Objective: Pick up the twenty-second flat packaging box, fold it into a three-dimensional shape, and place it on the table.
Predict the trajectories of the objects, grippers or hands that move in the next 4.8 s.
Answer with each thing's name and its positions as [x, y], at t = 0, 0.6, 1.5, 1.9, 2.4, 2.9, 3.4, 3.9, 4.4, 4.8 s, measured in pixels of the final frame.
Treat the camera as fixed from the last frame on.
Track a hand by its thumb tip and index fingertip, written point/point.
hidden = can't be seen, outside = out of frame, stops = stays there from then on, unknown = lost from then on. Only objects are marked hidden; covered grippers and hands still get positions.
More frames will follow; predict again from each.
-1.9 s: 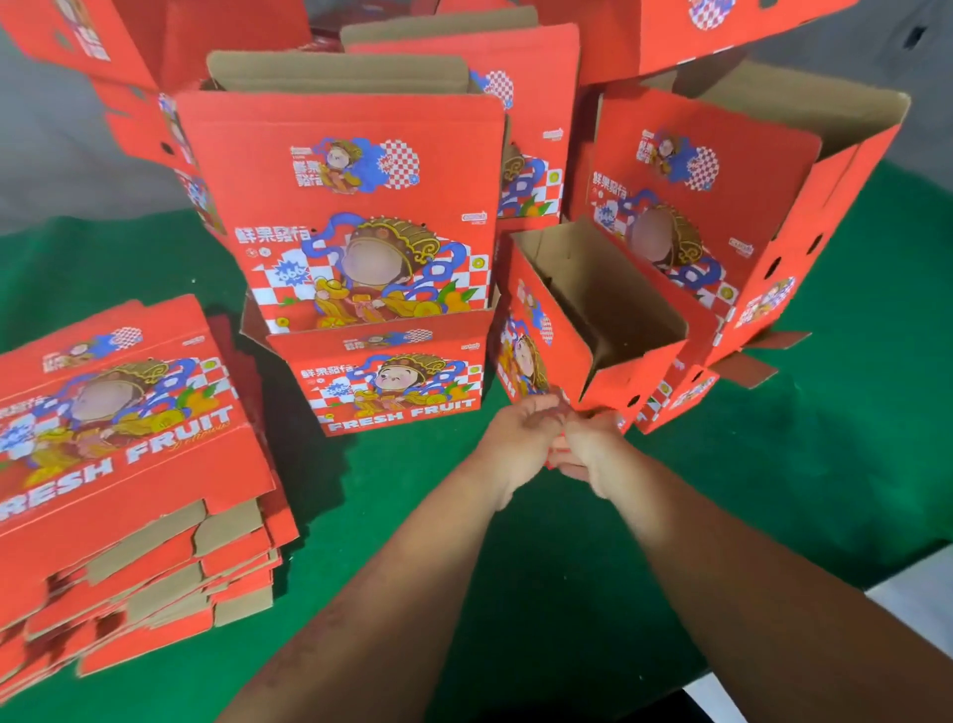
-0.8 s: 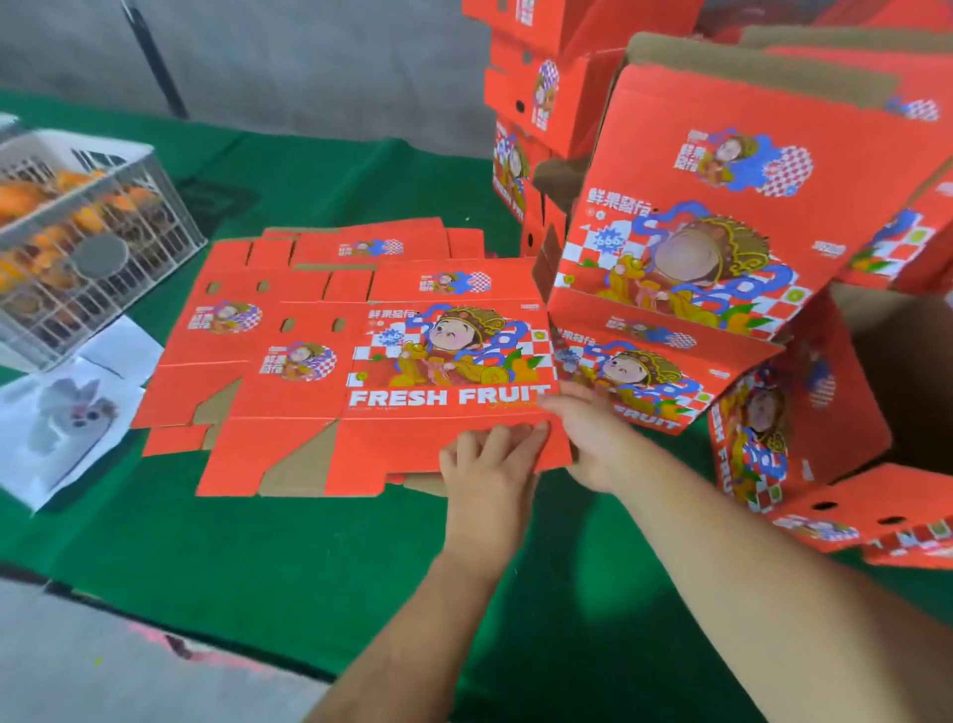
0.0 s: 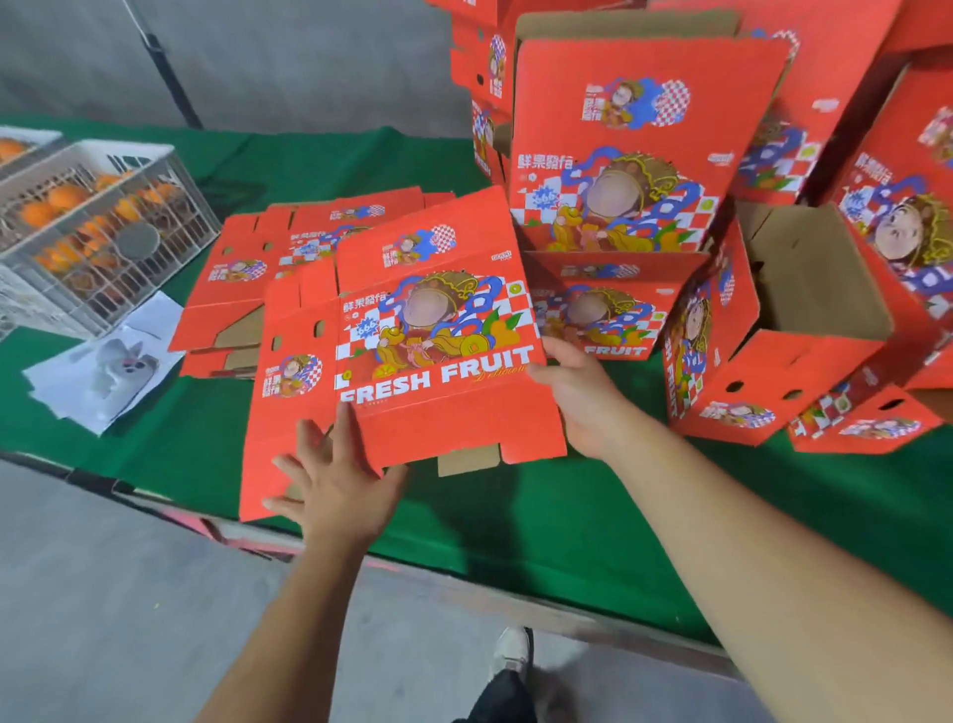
red Fresh Fruit cardboard box: [399, 350] [450, 449] [403, 332] [405, 371] [419, 415] [489, 368] [528, 405] [595, 385] [557, 347] [562, 355]
left hand: [407, 465]/[344, 411] [390, 541]/[358, 479] [338, 437]/[362, 411] [332, 410]/[365, 407] [462, 479]/[500, 489] [469, 402]/[472, 398] [477, 358]/[485, 345] [497, 316]/[505, 314] [467, 318]/[467, 281] [478, 317]/[470, 275]
right hand: [531, 372]/[517, 353] [602, 500]/[602, 453] [546, 407]/[555, 376] [527, 453]/[563, 415] [482, 468]/[572, 446] [638, 401]/[656, 341] [604, 358]/[613, 329] [635, 319]/[680, 285] [603, 352]/[611, 311] [654, 321]/[697, 282]

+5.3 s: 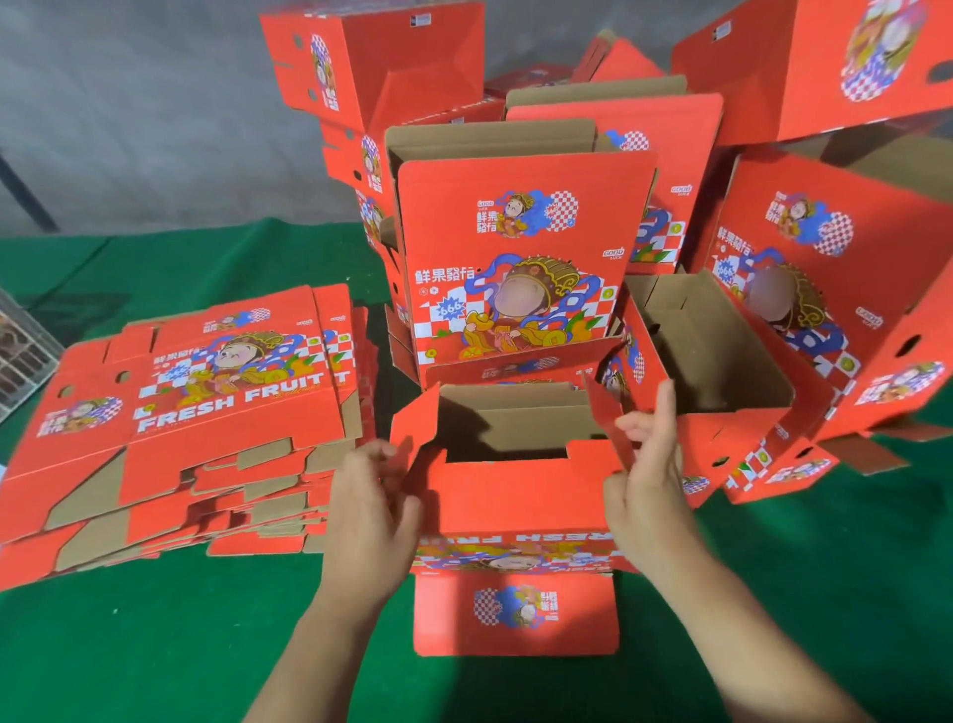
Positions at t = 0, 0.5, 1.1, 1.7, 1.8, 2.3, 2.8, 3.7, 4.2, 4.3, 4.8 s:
red Fresh Fruit cardboard box: [514, 507] [488, 511] [489, 529] [484, 531] [486, 533] [494, 541] [483, 477] [778, 282] [735, 242] [737, 241] [746, 256]
left hand: [405, 493]/[399, 461] [451, 411]/[449, 402] [448, 479]/[446, 469] [446, 472]/[394, 424] [438, 468]/[381, 419] [379, 458]/[394, 473] [416, 530]/[396, 503] [622, 331]/[586, 244] [655, 357]/[658, 330] [648, 359]/[652, 341] [545, 384]/[563, 375]
right hand: [627, 483]/[661, 382] [595, 498]/[570, 428] [539, 461]/[571, 416] [516, 496]/[569, 417] [526, 502]/[576, 422] [597, 449]/[599, 435] [605, 536]/[607, 475] [903, 365]/outside [680, 346]/[762, 313] [682, 353]/[762, 314] [541, 401]/[549, 364]

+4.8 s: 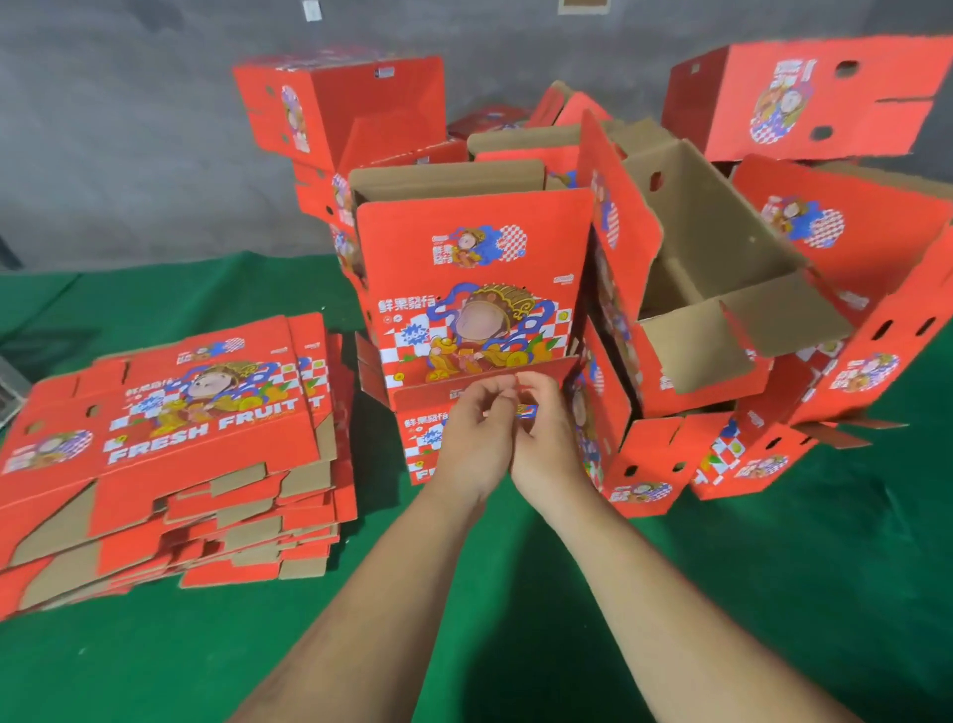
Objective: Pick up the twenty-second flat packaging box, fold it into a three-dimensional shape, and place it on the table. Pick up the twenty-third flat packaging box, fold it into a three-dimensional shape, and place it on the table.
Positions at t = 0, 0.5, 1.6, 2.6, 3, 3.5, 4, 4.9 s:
red Fresh Fruit cardboard box: [156, 432] [156, 432] [172, 438] [286, 458] [310, 473] [378, 567] [397, 578] [392, 596]
left hand: [506, 398]/[522, 389] [320, 453]/[327, 438] [174, 513]/[142, 484] [364, 505]/[392, 514] [422, 530]/[436, 552] [260, 532]/[282, 497] [310, 580]/[326, 567] [279, 584]/[326, 568]
right hand: [505, 415]/[510, 380] [322, 465]/[316, 440] [348, 438]/[359, 426] [397, 603]/[429, 529] [487, 526]/[464, 492] [528, 526]/[495, 486] [515, 517]/[534, 455] [548, 522]/[546, 511]

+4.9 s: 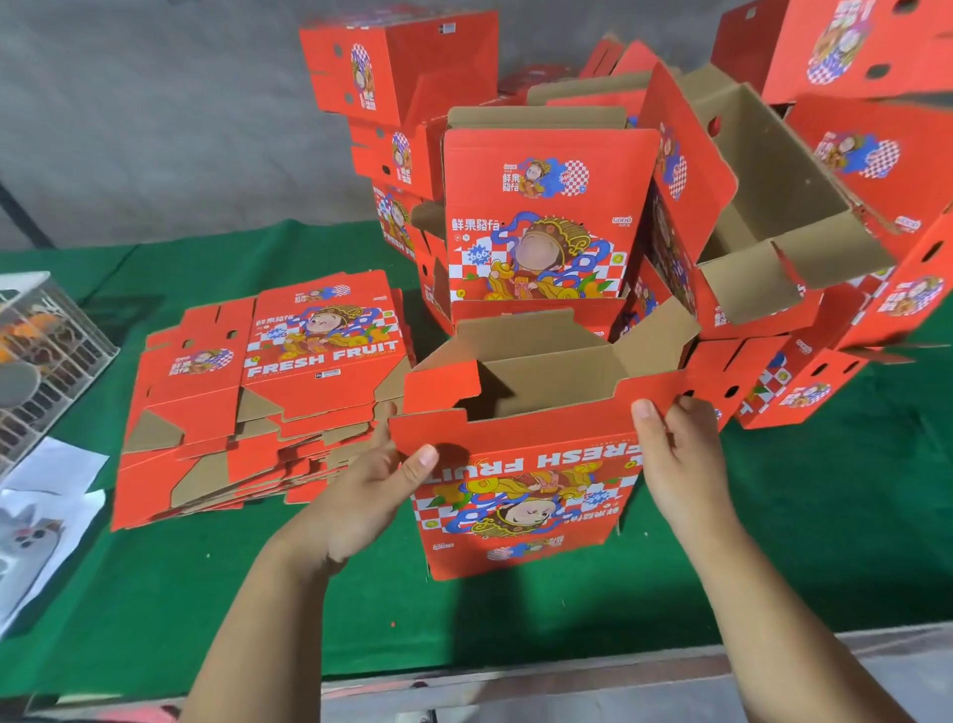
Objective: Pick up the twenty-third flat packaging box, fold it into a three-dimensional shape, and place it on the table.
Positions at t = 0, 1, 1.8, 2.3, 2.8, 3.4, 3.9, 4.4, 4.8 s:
red Fresh Fruit cardboard box: [529, 455] [527, 457] [530, 470] [526, 441] [518, 369] [484, 139] [544, 92] [576, 27] [582, 32]
left hand: [438, 446]/[460, 446] [473, 387]/[480, 364] [501, 432]/[459, 376] [405, 372]/[419, 371] [346, 383]/[300, 303] [360, 229]/[322, 141] [437, 168]/[433, 95] outside [508, 73]/[509, 45]
right hand: [648, 403]/[632, 409] [630, 433]/[620, 368] [557, 448]/[593, 373] [620, 335]/[614, 337] [665, 312]/[643, 274] [586, 176]/[599, 146] [582, 172]/[606, 127] outside [545, 85]/[554, 22]

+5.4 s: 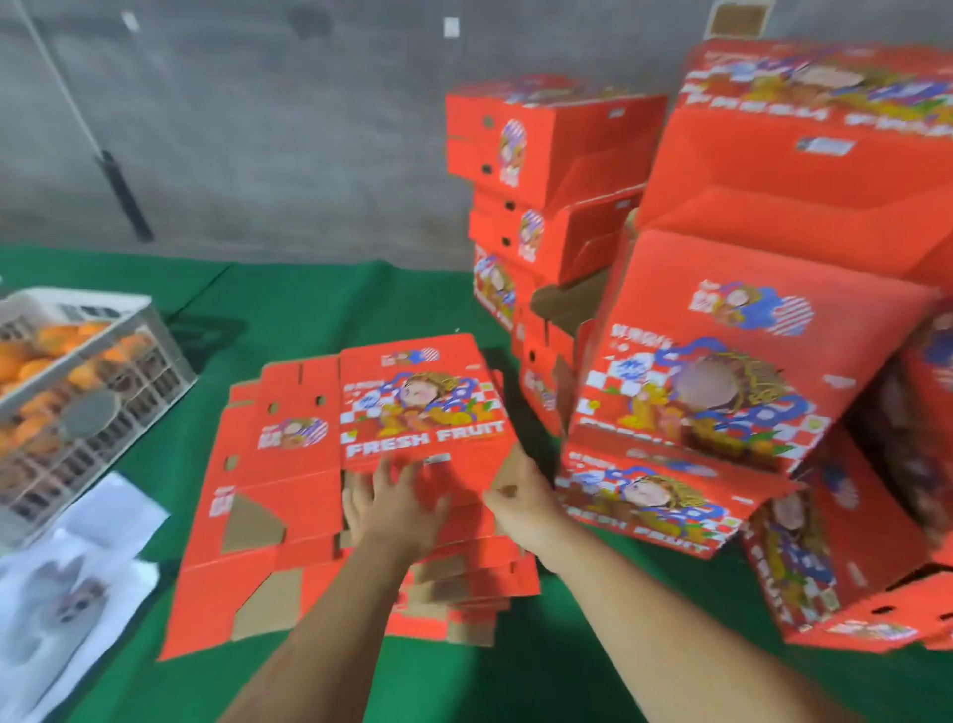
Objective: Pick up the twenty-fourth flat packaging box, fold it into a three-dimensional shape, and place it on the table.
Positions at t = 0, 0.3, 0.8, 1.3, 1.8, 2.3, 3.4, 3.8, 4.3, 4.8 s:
red Fresh Fruit cardboard box: [380, 432] [375, 461] [371, 480] [448, 495] [580, 506] [651, 566] [781, 528] [591, 529] [605, 536] [813, 645]
left hand: [453, 509]/[427, 467] [402, 561]/[399, 500] [396, 551]/[408, 524] [548, 622]/[528, 557] [541, 617]/[497, 539] [598, 588]/[539, 559] [705, 687]/[720, 638] [512, 678]/outside [654, 626]/[646, 576] [580, 571]/[531, 526]
right hand: [484, 496]/[507, 466] [489, 488]/[539, 465] [524, 514]/[581, 492] [574, 576]/[567, 534] [789, 512]/[768, 452] [876, 536]/[817, 474] [710, 641]/[777, 564] outside/[604, 604] [636, 580]/[632, 528] outside

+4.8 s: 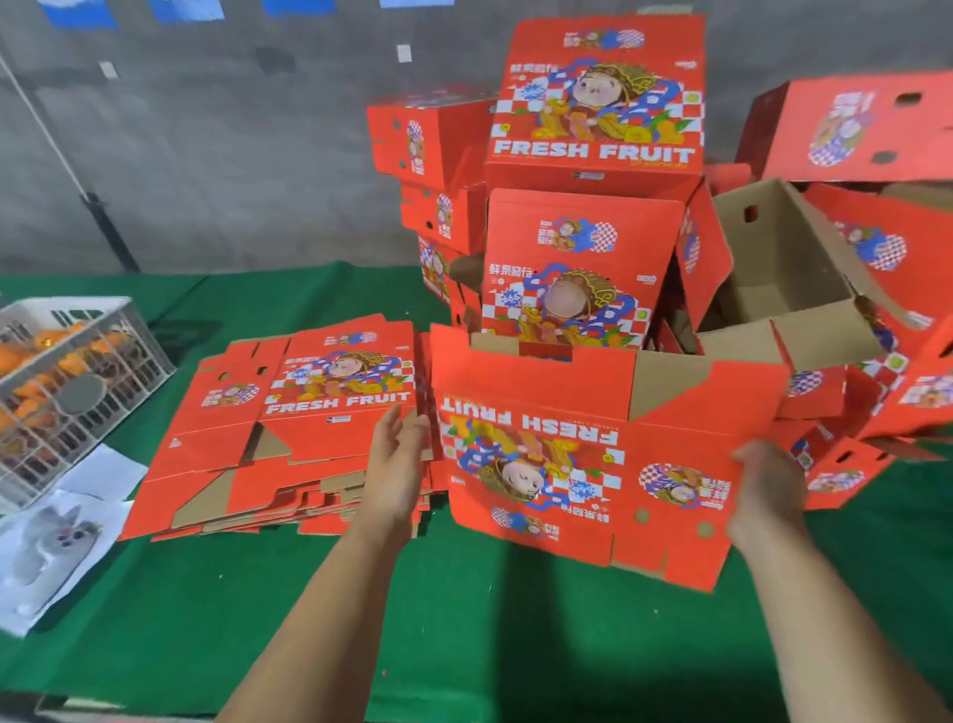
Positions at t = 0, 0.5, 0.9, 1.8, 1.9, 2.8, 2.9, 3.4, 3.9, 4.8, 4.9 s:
red Fresh Fruit cardboard box: [596, 455] [544, 480] [524, 480] [534, 471] [530, 471] [533, 491] [535, 495] [538, 520] [532, 568] [691, 521] [727, 515]
left hand: [427, 415]/[404, 400] [454, 437]/[446, 417] [439, 484]/[450, 481] [455, 447]/[438, 408] [444, 453]/[452, 428] [481, 403]/[474, 416] [511, 453]/[480, 410] [439, 435]/[459, 462] [457, 560]/[453, 502] [614, 601]/[597, 557] [649, 587]/[632, 553]
right hand: [728, 455]/[724, 456] [639, 404]/[634, 391] [571, 406]/[612, 370] [627, 413]/[636, 380] [615, 434]/[610, 382] [604, 409]/[621, 400] [572, 439]/[617, 396] [634, 441]/[636, 464] [674, 559]/[687, 587] [771, 600]/[793, 588] [786, 589]/[809, 576]

